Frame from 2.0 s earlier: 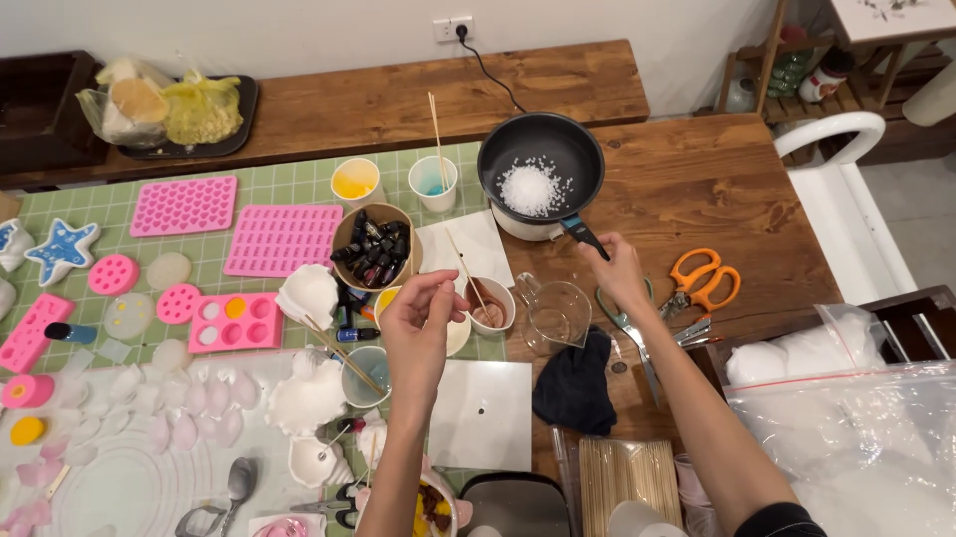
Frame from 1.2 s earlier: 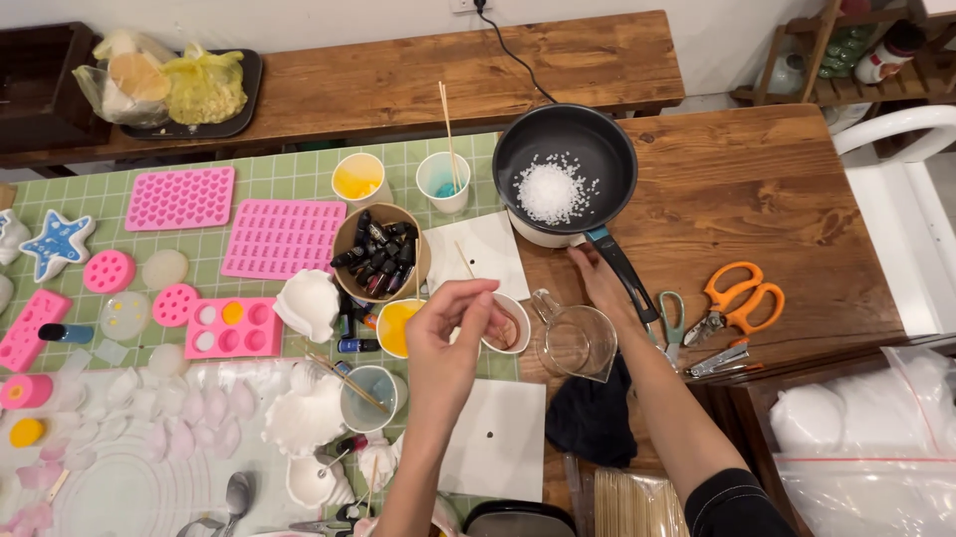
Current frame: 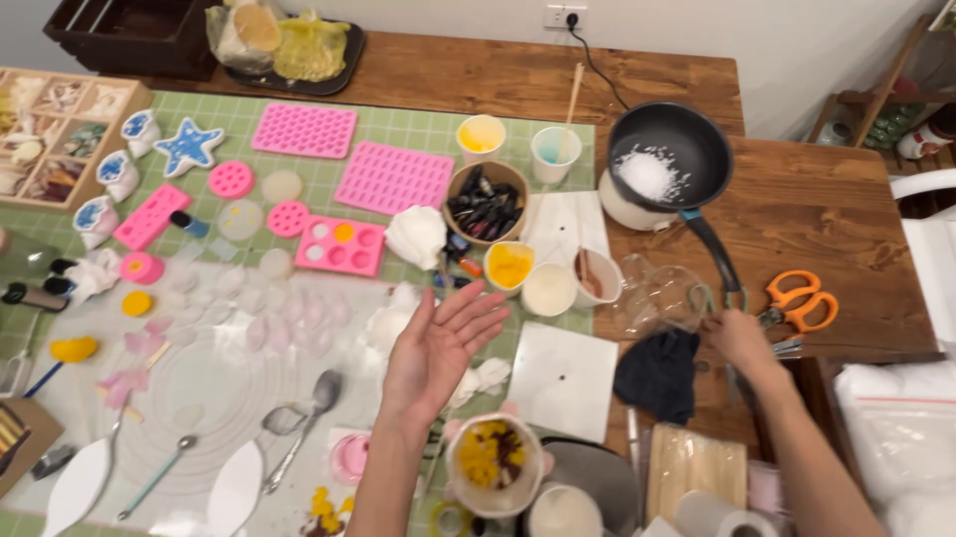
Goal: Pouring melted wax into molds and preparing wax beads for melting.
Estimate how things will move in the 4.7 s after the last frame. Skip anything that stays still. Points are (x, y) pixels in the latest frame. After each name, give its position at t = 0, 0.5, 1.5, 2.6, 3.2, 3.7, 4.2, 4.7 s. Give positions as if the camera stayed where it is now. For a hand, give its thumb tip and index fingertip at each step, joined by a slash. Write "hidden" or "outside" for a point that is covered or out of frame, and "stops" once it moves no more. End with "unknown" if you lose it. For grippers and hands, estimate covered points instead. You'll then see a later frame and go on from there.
metal petal-shaped cutter: (284, 419) (284, 419) (284, 419) (325, 388) (221, 406) (112, 348) (123, 373) (123, 373)
left hand: (424, 290)/(479, 286) (206, 412)/(224, 396) (220, 447)/(221, 436) (326, 403)/(322, 372) (228, 418)/(219, 381) (130, 350)/(96, 329) (220, 378)/(218, 360) (296, 386)/(308, 375)
right hand: (701, 325)/(706, 322) (508, 461)/(507, 437) (410, 485)/(419, 471) (417, 467)/(429, 457) (437, 465)/(447, 458) (455, 454)/(459, 447) (458, 456)/(461, 449) (438, 468)/(440, 464)

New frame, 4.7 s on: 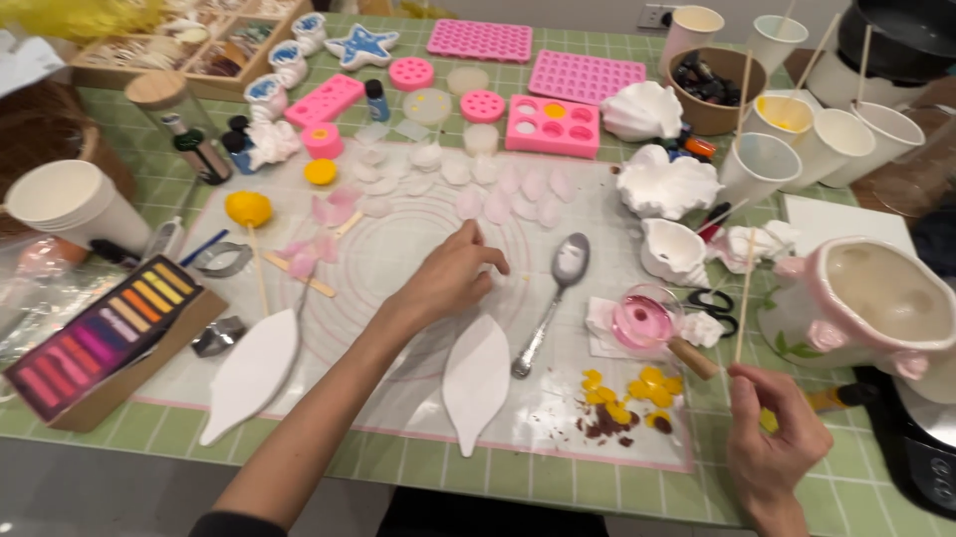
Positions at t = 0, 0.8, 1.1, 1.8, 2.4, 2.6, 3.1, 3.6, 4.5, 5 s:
metal spoon: (554, 300) (554, 300) (554, 300) (554, 300) (554, 300) (554, 300) (554, 300) (554, 300) (539, 264) (442, 226)
white leaf-shaped mold: (476, 380) (476, 380) (476, 380) (476, 380) (476, 380) (476, 380) (489, 388) (491, 427) stops
left hand: (483, 281)/(500, 267) (538, 238)/(535, 232) (614, 243)/(612, 238) (586, 172)/(602, 147) (631, 249)/(628, 234) (596, 265)/(572, 258) (495, 349)/(505, 320) (538, 341)/(531, 326) (529, 292)/(526, 298) (436, 282)/(425, 277)
right hand: (745, 372)/(743, 368) (755, 252)/(725, 251) (755, 257)/(725, 257) (754, 256)/(721, 255) (760, 257)/(721, 258) (768, 257)/(727, 259) (752, 250)/(717, 255) (746, 249)/(712, 255) (744, 248)/(710, 253) (565, 334)/(566, 290)

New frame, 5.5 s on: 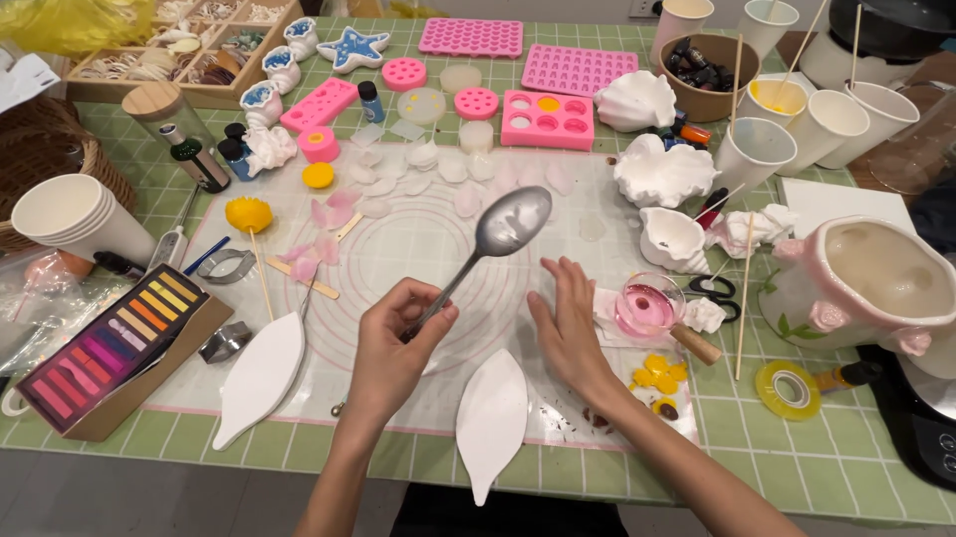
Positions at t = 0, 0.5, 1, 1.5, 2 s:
metal spoon: (472, 261) (453, 255) (557, 264) (625, 271) (614, 272)
left hand: (453, 310)/(446, 310) (428, 299)/(428, 294) (536, 287)/(541, 294) (603, 255)/(605, 263) (592, 246)/(594, 264)
right hand: (528, 300)/(545, 263) (564, 348)/(561, 322) (708, 330)/(706, 317) (675, 342)/(675, 337) (667, 341)/(670, 332)

